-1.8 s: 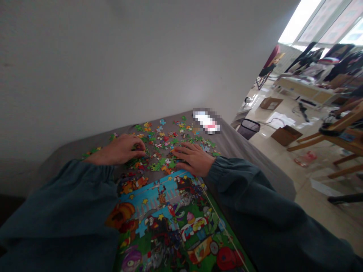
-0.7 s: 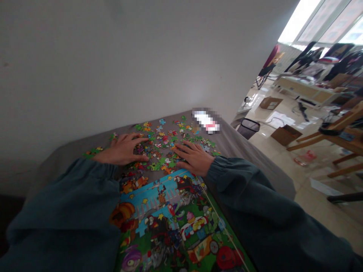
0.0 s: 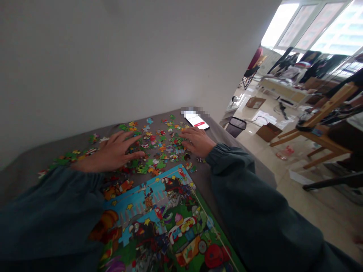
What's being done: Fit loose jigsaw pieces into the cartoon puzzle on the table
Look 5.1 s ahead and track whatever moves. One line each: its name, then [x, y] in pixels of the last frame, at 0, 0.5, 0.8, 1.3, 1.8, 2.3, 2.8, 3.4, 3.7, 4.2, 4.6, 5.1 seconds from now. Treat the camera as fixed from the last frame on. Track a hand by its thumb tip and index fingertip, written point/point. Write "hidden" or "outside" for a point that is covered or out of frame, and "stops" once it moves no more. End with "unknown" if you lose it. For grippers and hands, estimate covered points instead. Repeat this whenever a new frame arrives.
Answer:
left hand: [144, 152]/[140, 138] [165, 180]/[166, 167] [158, 173]/[162, 162] [148, 158]/[155, 154] [146, 162]/[154, 169] [150, 166]/[151, 171] stops
right hand: [182, 142]/[176, 137] [177, 162]/[171, 152] [179, 160]/[176, 156] [178, 156]/[180, 156] [180, 149]/[177, 149] [185, 144]/[178, 140] [188, 144]/[180, 145] [186, 144]/[181, 147] [187, 143]/[182, 147] [180, 147]/[170, 143] [173, 150]/[165, 142] [172, 152]/[167, 145]

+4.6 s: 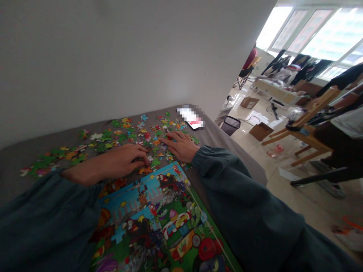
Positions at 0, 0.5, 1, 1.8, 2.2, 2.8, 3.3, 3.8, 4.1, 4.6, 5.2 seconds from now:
joined section of blue and dark jigsaw pieces: [139, 230] [139, 230] [139, 230] [153, 226] [174, 191] [172, 183] stops
right hand: [168, 147]/[160, 139] [167, 149]/[162, 142] [168, 150]/[164, 143] [163, 231]/[139, 210] [179, 198]/[161, 183] [179, 179]/[161, 151] [182, 143]/[178, 140] [183, 141]/[179, 139] [184, 139]/[180, 139] [192, 139]/[192, 140] [196, 136]/[195, 136]

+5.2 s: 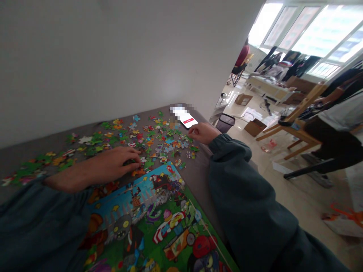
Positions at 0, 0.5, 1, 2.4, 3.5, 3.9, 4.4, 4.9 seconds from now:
right hand: [190, 135]/[188, 135] [192, 132]/[189, 132] [189, 144]/[184, 140] [190, 136]/[190, 137] [190, 137]/[190, 138] [189, 137]/[189, 138] [188, 135]/[189, 136] [187, 137]/[188, 139]

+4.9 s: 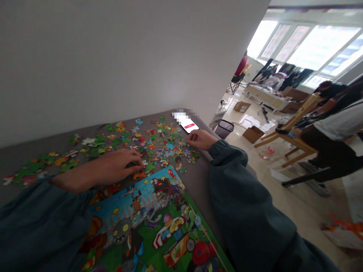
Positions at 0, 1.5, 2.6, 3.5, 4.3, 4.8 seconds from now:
left hand: [144, 167]/[140, 172] [144, 171]/[145, 171] [142, 167]/[148, 167] [141, 168]/[148, 165] [128, 162]/[133, 150] [131, 162]/[136, 156]
right hand: [188, 142]/[189, 143] [190, 145]/[189, 146] [189, 149]/[189, 146] [185, 150]/[193, 144] [172, 147]/[169, 136] [162, 146]/[159, 137]

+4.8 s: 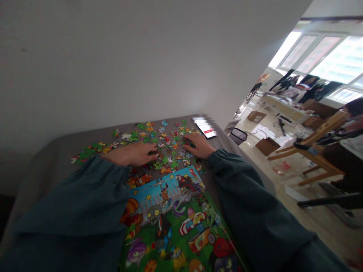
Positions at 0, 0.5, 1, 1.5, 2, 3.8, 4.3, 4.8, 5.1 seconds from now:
light blue jigsaw piece: [164, 123] [164, 123] [164, 123] [164, 123] [164, 123] [165, 123] [169, 123] [179, 160] [174, 175]
right hand: [184, 146]/[181, 137] [179, 138]/[167, 134] [179, 139]/[175, 133] [179, 142]/[177, 135] [180, 144]/[178, 138] [162, 126]/[162, 122] [166, 128]/[167, 129] [178, 164]/[173, 161] [171, 180]/[170, 178]

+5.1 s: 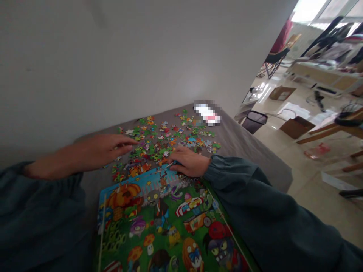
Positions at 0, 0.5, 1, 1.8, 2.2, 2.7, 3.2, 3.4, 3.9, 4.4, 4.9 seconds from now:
light blue jigsaw piece: [171, 164] [168, 171] [168, 171] [162, 174] [162, 177] [162, 177] [160, 173] [160, 174] [161, 168] [160, 164] [160, 164]
white and red jigsaw piece: [88, 157] [88, 157] [88, 157] [88, 157] [88, 157] [88, 157] [88, 157] [90, 155] [95, 151] [152, 171] [152, 172]
left hand: [135, 149]/[138, 148] [132, 167]/[131, 163] [128, 163]/[129, 157] [158, 179]/[157, 173] [158, 182]/[160, 172] [157, 180]/[160, 183] [129, 162]/[131, 162] [102, 154]/[99, 150] [104, 151]/[100, 153] [159, 174]/[155, 169] [162, 177]/[163, 177]
right hand: [169, 169]/[169, 167] [169, 174]/[169, 173] [169, 172]/[169, 172] [160, 178]/[158, 171] [157, 182]/[166, 178] [156, 188]/[164, 181] [156, 182]/[163, 175] [156, 183]/[163, 175] [158, 174]/[161, 167] [160, 165]/[160, 161] [161, 164]/[159, 162]

